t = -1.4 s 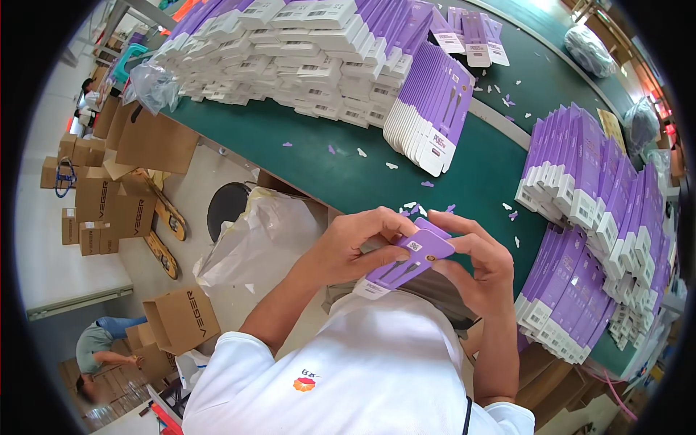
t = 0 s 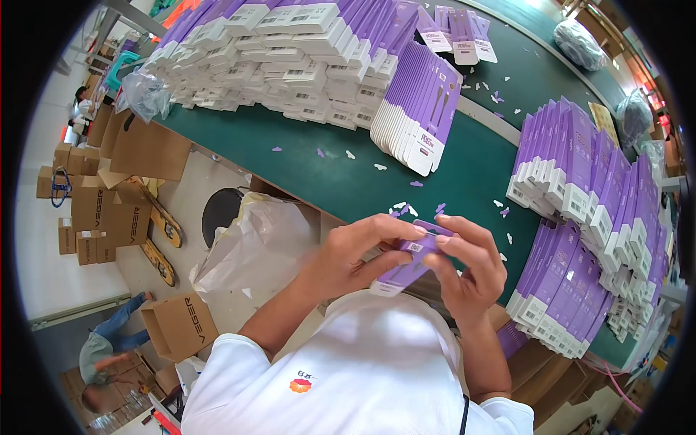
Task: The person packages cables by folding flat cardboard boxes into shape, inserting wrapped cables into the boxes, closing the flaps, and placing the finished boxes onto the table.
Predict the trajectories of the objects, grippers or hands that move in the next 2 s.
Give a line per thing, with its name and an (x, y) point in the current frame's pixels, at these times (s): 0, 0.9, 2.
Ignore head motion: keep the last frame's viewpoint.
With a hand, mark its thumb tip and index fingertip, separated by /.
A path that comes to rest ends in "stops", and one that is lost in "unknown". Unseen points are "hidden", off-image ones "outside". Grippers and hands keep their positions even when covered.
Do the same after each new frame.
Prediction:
folded purple and white cable box: (409, 259) (458, 47) (452, 21)
flat purple and white cardboard box: (436, 116) (436, 116) (377, 204)
left hand: (405, 260)/(414, 235) (374, 176)/(347, 142) (356, 212)/(407, 155)
right hand: (425, 250)/(441, 239) (482, 74)/(487, 71) (422, 281)/(438, 237)

